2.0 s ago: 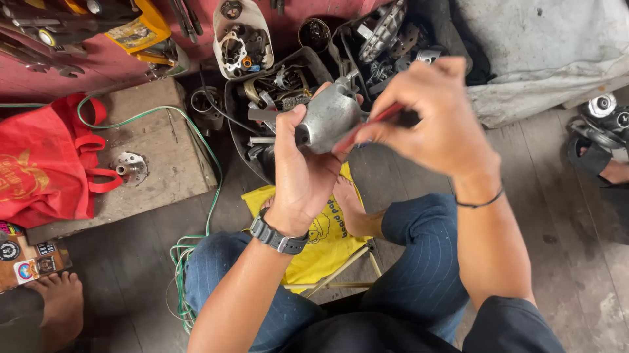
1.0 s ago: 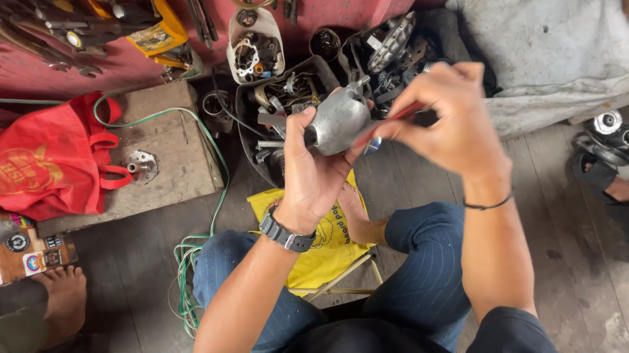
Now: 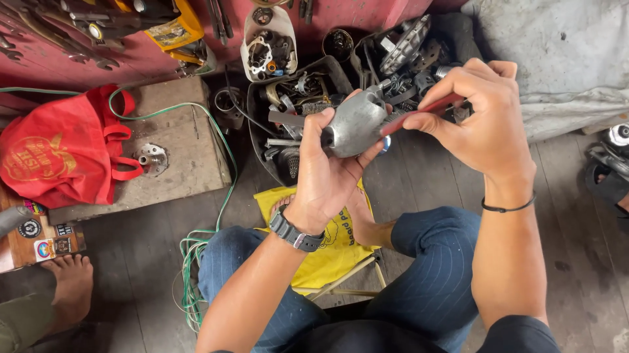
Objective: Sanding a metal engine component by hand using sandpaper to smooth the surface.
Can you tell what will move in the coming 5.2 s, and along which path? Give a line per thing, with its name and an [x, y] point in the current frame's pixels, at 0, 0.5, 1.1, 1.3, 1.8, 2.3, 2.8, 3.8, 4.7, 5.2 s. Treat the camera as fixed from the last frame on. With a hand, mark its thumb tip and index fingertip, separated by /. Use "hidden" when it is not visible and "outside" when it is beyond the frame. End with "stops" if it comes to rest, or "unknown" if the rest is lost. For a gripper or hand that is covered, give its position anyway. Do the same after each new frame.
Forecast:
silver metal motor housing: [357, 123] [357, 124] [355, 124] [359, 119] [358, 121] [361, 121] [361, 124] [370, 122] stops
red-handled wire brush: [421, 112] [389, 142] [393, 135] [418, 113] [387, 139] [422, 115] [397, 136] [417, 117] [426, 109] [393, 137]
left hand: [330, 111]/[361, 93] [331, 111]/[360, 92] [328, 111]/[358, 92] [331, 107]/[362, 88] [331, 107]/[361, 91] [336, 109]/[366, 91] [336, 110]/[362, 92] [346, 111]/[373, 92] stops
right hand: [400, 122]/[428, 113] [368, 156]/[395, 144] [371, 151]/[394, 138] [398, 125]/[422, 116] [367, 152]/[393, 142] [401, 126]/[427, 116] [375, 151]/[398, 139] [396, 129]/[417, 119] [404, 122]/[430, 113] [374, 149]/[398, 139]

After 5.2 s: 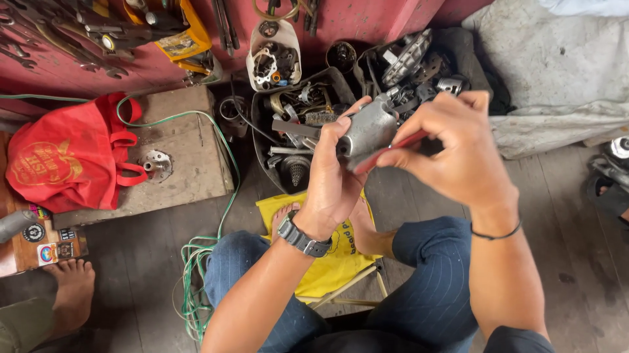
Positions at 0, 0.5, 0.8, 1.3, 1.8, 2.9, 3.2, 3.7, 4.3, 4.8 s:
red-handled wire brush: [395, 147] [420, 126] [419, 124] [394, 142] [403, 142] [405, 134] [409, 132] [393, 149] [389, 148] [411, 130]
left hand: [347, 120]/[370, 100] [342, 118]/[365, 97] [342, 120]/[365, 98] [339, 121]/[360, 101] [343, 123]/[362, 101] [340, 120]/[359, 99] stops
right hand: [376, 159]/[399, 149] [398, 140]/[422, 127] [397, 134]/[424, 125] [375, 156]/[398, 142] [380, 151]/[408, 139] [383, 145]/[411, 135] [389, 142]/[415, 133] [372, 159]/[400, 150] [369, 158]/[400, 147] [390, 141]/[416, 131]

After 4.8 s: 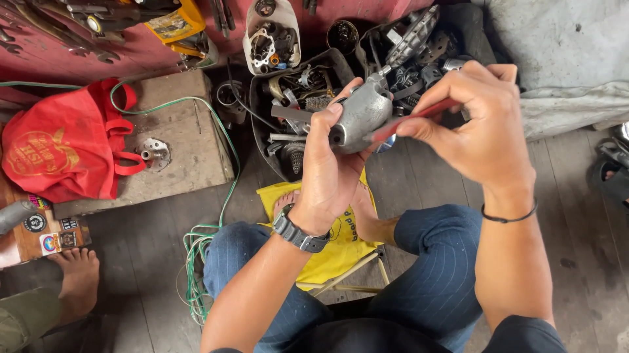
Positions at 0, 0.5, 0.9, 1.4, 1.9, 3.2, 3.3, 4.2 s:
red-handled wire brush: [416, 117] [418, 114] [401, 131] [421, 115] [402, 132] [427, 110] [405, 134] [406, 121]
right hand: [393, 129]/[421, 118] [398, 128]/[422, 114] [381, 143]/[409, 129] [401, 125]/[427, 116] [381, 144]/[407, 134] [402, 120]/[427, 116] [386, 147]/[409, 139] [387, 132]/[410, 122]

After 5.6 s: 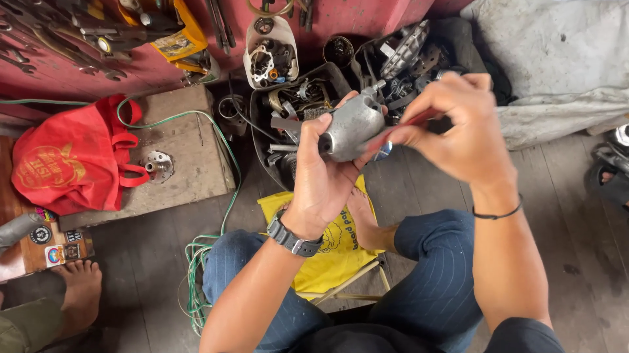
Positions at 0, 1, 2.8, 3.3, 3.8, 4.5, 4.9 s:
silver metal motor housing: [353, 127] [373, 156] outside outside outside [393, 310] [410, 325]
red-handled wire brush: [405, 126] [426, 174] outside outside outside [483, 345] outside
left hand: [328, 116]/[357, 94] [347, 144]/[384, 124] [33, 256]/[54, 210] outside [375, 319]/[428, 302] [363, 302]/[397, 284] [390, 327]/[413, 282]
right hand: [384, 136]/[407, 129] [411, 202]/[424, 163] outside/[457, 341] outside/[464, 331] outside/[433, 352] outside/[470, 331] outside/[459, 351]

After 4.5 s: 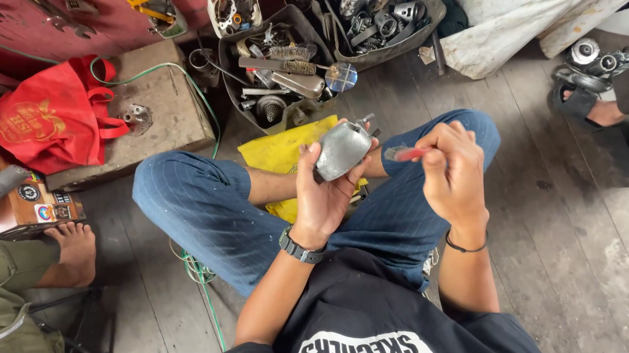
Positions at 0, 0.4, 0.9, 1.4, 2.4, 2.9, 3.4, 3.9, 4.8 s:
silver metal motor housing: [343, 150] [359, 159] [366, 166] [364, 170] [351, 158] [343, 156] [348, 160] [350, 166] [349, 176]
red-handled wire brush: [421, 153] [401, 169] [433, 163] [416, 179] [383, 176] [383, 169] [391, 177] [394, 184] [376, 208]
left hand: [313, 139]/[346, 130] [337, 153]/[360, 126] [344, 164]/[365, 132] [345, 171]/[367, 139] [331, 158]/[354, 124] [325, 158]/[344, 124] [331, 163]/[349, 129] [325, 161]/[348, 133] [323, 171]/[346, 143]
right hand: [431, 155]/[415, 159] [380, 173]/[403, 170] [420, 164]/[435, 159] [400, 180]/[418, 179] [366, 178]/[387, 178] [378, 164]/[376, 168] [393, 174]/[388, 176] [392, 184]/[390, 182] [371, 207]/[374, 207]

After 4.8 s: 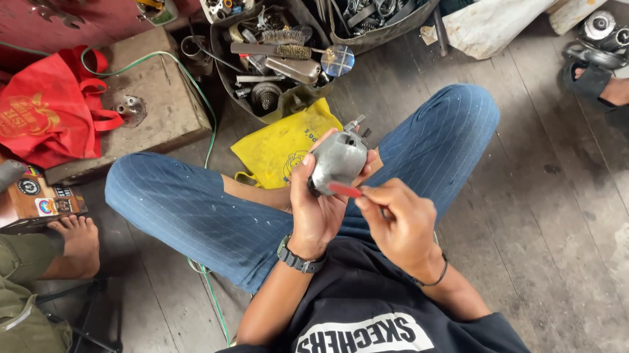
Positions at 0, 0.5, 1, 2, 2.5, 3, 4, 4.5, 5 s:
red-handled wire brush: [366, 196] [364, 198] [360, 199] [370, 193] [372, 189] [379, 184] [377, 185] [369, 200] [367, 199]
right hand: [360, 195]/[364, 195] [360, 196]/[364, 197] [357, 198]/[361, 203] [363, 192]/[367, 198] [366, 190]/[369, 197] [377, 185]/[377, 191] [375, 185]/[375, 192] [360, 201]/[365, 203] [359, 200]/[363, 201]

